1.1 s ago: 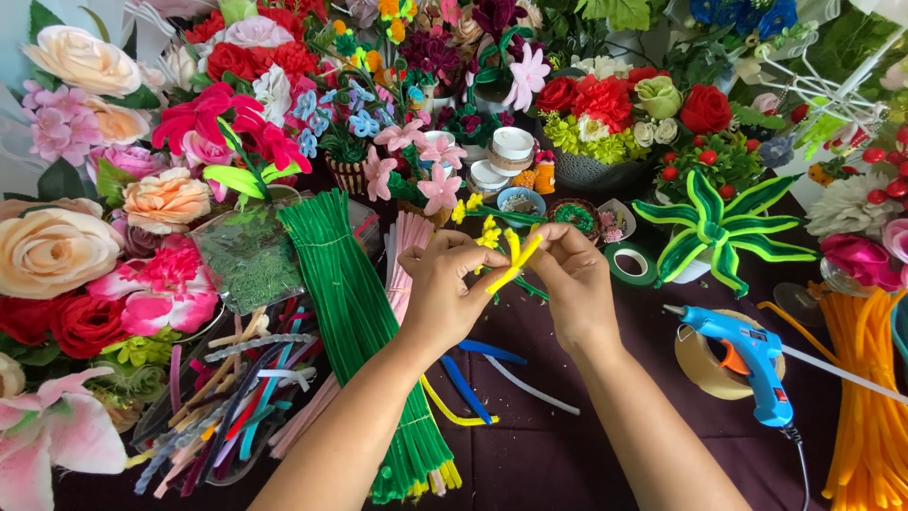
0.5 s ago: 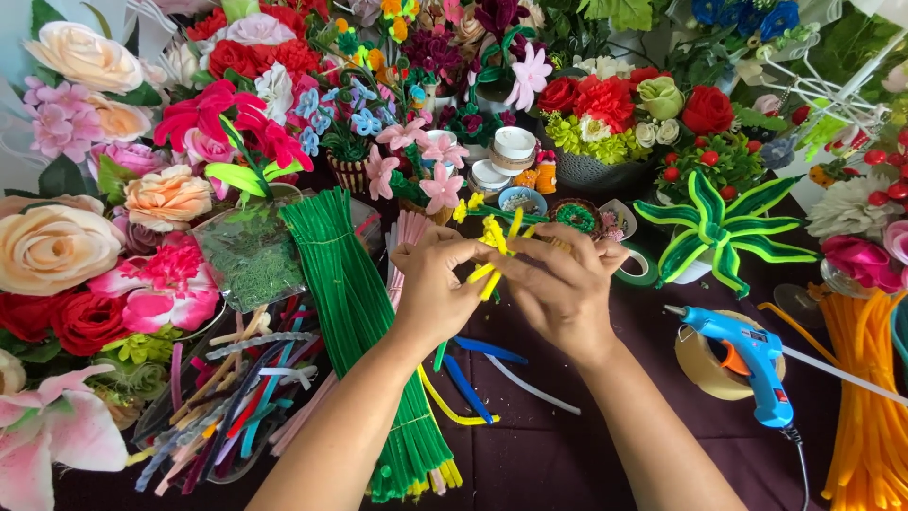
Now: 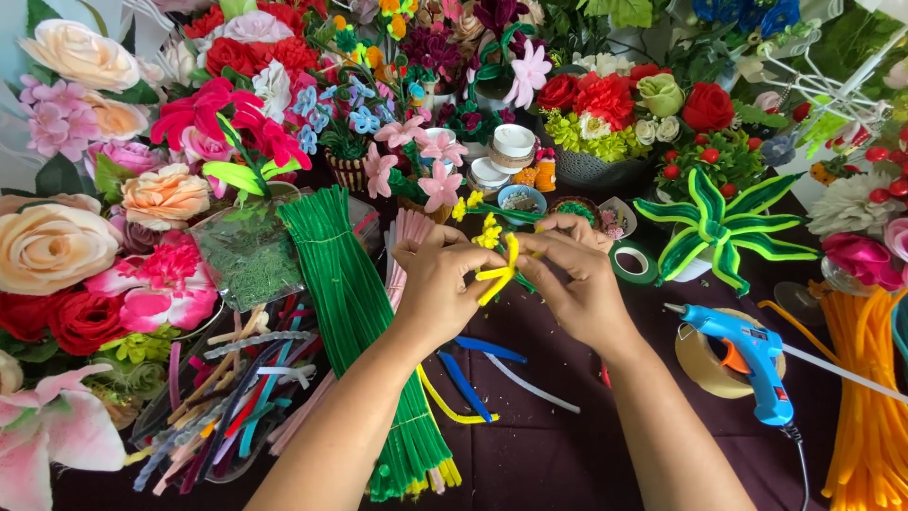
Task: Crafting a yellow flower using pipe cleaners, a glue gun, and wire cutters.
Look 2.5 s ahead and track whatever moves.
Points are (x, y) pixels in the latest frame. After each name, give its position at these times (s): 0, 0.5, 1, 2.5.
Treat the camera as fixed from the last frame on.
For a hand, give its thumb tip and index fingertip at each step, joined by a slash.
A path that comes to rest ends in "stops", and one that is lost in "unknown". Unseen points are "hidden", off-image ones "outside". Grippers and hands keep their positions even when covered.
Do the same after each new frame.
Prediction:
yellow pipe cleaner flower: (506, 268) (517, 278) (518, 279) (500, 246)
left hand: (492, 274)/(499, 269) (505, 283)/(510, 279) (512, 290)/(512, 285) (496, 261)/(490, 251)
right hand: (521, 253)/(508, 236) (528, 268)/(525, 257) (528, 271)/(524, 263) (536, 259)/(513, 244)

